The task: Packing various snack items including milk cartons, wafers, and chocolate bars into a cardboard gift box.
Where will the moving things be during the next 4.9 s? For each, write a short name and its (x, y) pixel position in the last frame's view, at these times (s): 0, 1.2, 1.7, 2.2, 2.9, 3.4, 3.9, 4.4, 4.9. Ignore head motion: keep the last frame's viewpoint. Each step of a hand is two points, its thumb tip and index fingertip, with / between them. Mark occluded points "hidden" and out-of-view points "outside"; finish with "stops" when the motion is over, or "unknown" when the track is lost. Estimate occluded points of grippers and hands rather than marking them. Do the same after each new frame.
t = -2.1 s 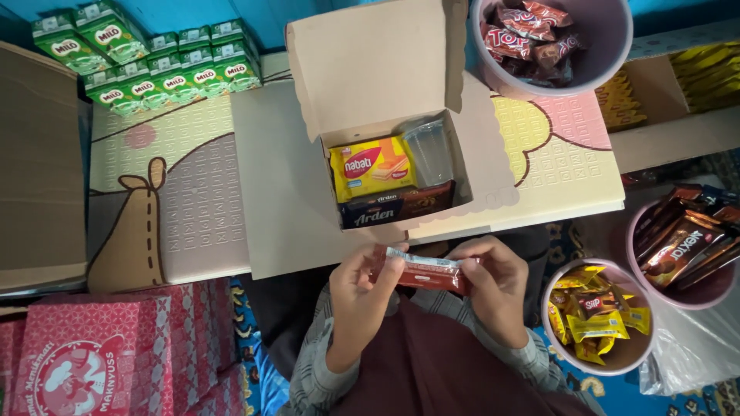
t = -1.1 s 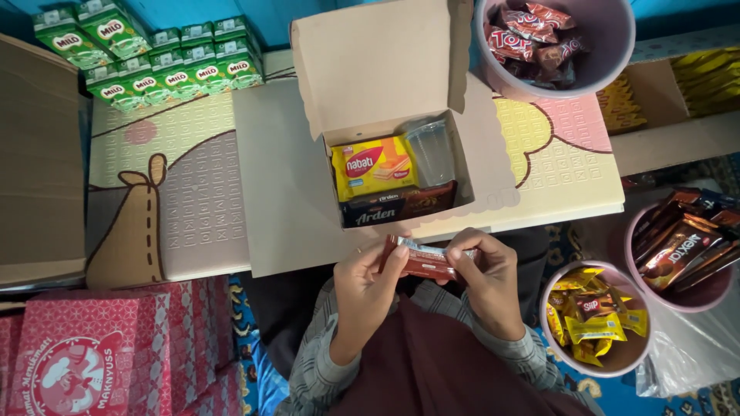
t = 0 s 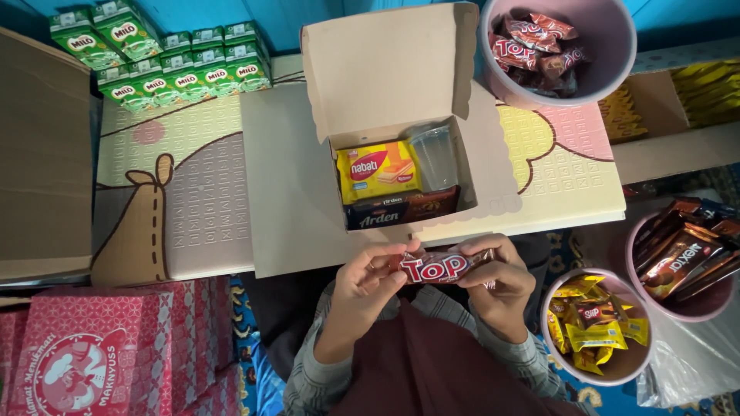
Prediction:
red-brown Top chocolate bar: (437, 267) (424, 270) (407, 258) (381, 176) (368, 149) (366, 148) (362, 149) (368, 152) (370, 149)
left hand: (408, 276)/(408, 243) (422, 289)/(421, 253) (404, 274)/(387, 230) (330, 214)/(325, 202) (336, 211)/(340, 206) (333, 210)/(340, 206) (331, 210)/(339, 205) (339, 215)/(339, 210) (318, 226)/(316, 219)
right hand: (460, 270)/(460, 285) (451, 279)/(448, 285) (426, 275)/(422, 246) (398, 186)/(395, 171) (384, 151)/(381, 143) (374, 151)/(375, 144) (378, 154)/(378, 144) (386, 163)/(389, 149) (563, 233)/(568, 223)

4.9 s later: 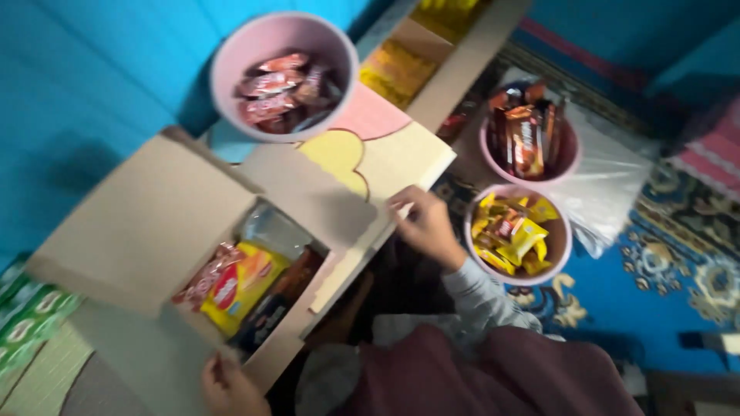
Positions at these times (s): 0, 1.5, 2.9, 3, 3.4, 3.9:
brown Siip snack packet: (505, 225) (475, 188) (318, 330) stops
left hand: (226, 363)/(220, 358) (212, 376)/(211, 367) (275, 372)/(275, 354) (274, 374)/(274, 355) (274, 376)/(278, 358) (277, 370)/(276, 353)
right hand: (395, 217)/(391, 209) (473, 186)/(483, 172) (344, 297)/(346, 316) (344, 298)/(347, 317) (343, 301)/(343, 321) (336, 328)/(331, 324)

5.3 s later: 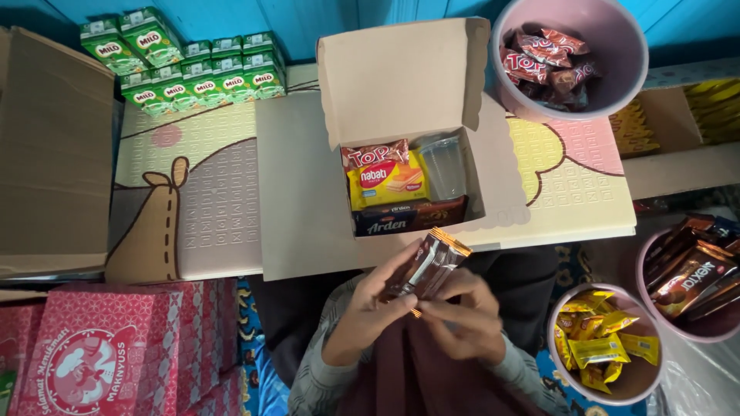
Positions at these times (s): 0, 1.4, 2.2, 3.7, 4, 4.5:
brown Siip snack packet: (425, 269) (454, 288) (456, 293) (467, 301) (464, 298) (463, 294)
left hand: (414, 304)/(420, 247) (442, 305)/(446, 305) (446, 275)/(450, 273) (458, 346)/(469, 276) (455, 344)/(471, 271) (452, 336)/(474, 276)
right hand: (431, 312)/(427, 304) (508, 304)/(483, 251) (471, 357)/(485, 314) (489, 339)/(494, 324) (487, 337)/(490, 322) (484, 334)/(488, 322)

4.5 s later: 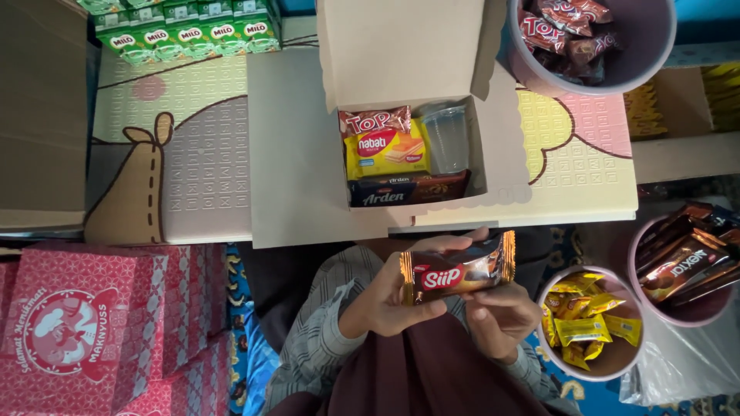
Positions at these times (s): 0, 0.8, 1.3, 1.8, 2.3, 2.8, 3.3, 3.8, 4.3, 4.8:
brown Siip snack packet: (458, 270) (443, 267) (476, 276) (478, 269) (472, 270) (468, 262) (415, 201) (390, 150) (379, 150) (378, 148)
left hand: (446, 312)/(473, 252) (444, 304)/(453, 240) (462, 319)/(471, 242) (439, 300)/(423, 299) (437, 298)/(421, 301) (432, 287)/(418, 292) (384, 215)/(375, 225) (374, 168)/(372, 155) (404, 182)/(387, 164) (409, 185)/(385, 161)
right hand: (476, 310)/(480, 299) (514, 286)/(521, 270) (514, 277)/(504, 265) (514, 270)/(510, 266) (509, 265)/(502, 266) (507, 262)/(499, 264) (444, 205)/(446, 217) (417, 155)/(422, 158) (412, 154)/(407, 133) (407, 157)/(407, 135)

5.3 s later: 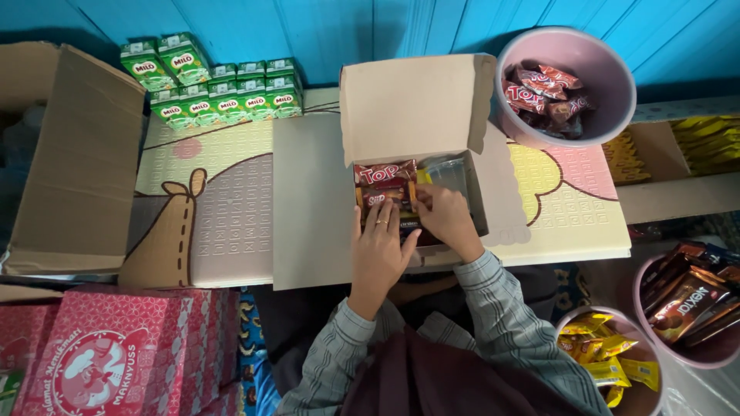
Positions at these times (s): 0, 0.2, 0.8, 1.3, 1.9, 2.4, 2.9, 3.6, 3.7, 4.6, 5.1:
green Milo milk carton: (184, 59) (184, 59) (184, 59) (184, 59) (175, 37) (181, 47) (214, 78) (413, 252) (428, 263) (460, 284) (462, 282)
left hand: (421, 230)/(396, 209) (423, 233)/(398, 209) (416, 233)/(397, 210) (323, 180)/(324, 162) (208, 75)/(169, 24) (207, 59)/(182, 48) (237, 90)/(202, 75) (421, 279)/(389, 242) (433, 287)/(399, 250) (477, 310)/(440, 277) (477, 310)/(483, 301)
right hand: (419, 206)/(414, 190) (418, 206)/(416, 190) (417, 206)/(417, 190) (416, 210)/(420, 184) (419, 207)/(423, 181) (419, 205)/(425, 183) (423, 210)/(428, 189) (413, 294)/(419, 238) (413, 293)/(425, 240) (439, 290)/(457, 255) (456, 302)/(462, 258)

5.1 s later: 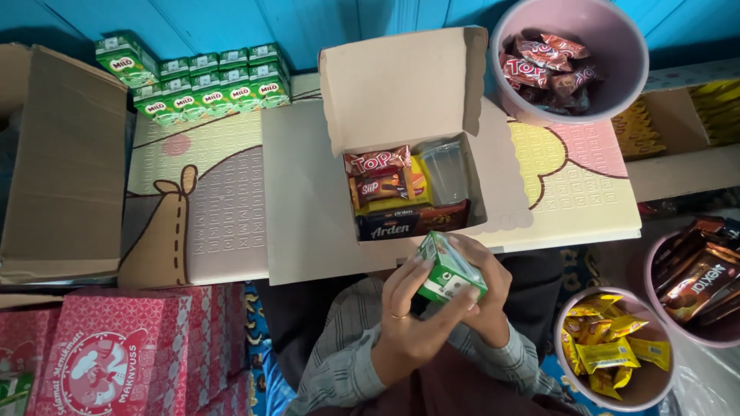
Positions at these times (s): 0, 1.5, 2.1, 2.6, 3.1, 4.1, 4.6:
green Milo milk carton: (450, 269) (468, 288) (467, 287) (462, 287) (443, 268) (429, 291) (431, 291)
left hand: (469, 295)/(473, 287) (480, 330)/(444, 271) (474, 322)/(450, 272) (470, 317)/(437, 258) (419, 278)/(415, 230) (397, 260)/(447, 243) (400, 259)/(451, 246)
right hand: (446, 289)/(453, 242) (444, 326)/(449, 257) (442, 328)/(445, 256) (439, 314)/(444, 255) (436, 282)/(464, 255) (433, 299)/(431, 312) (433, 300)/(431, 310)

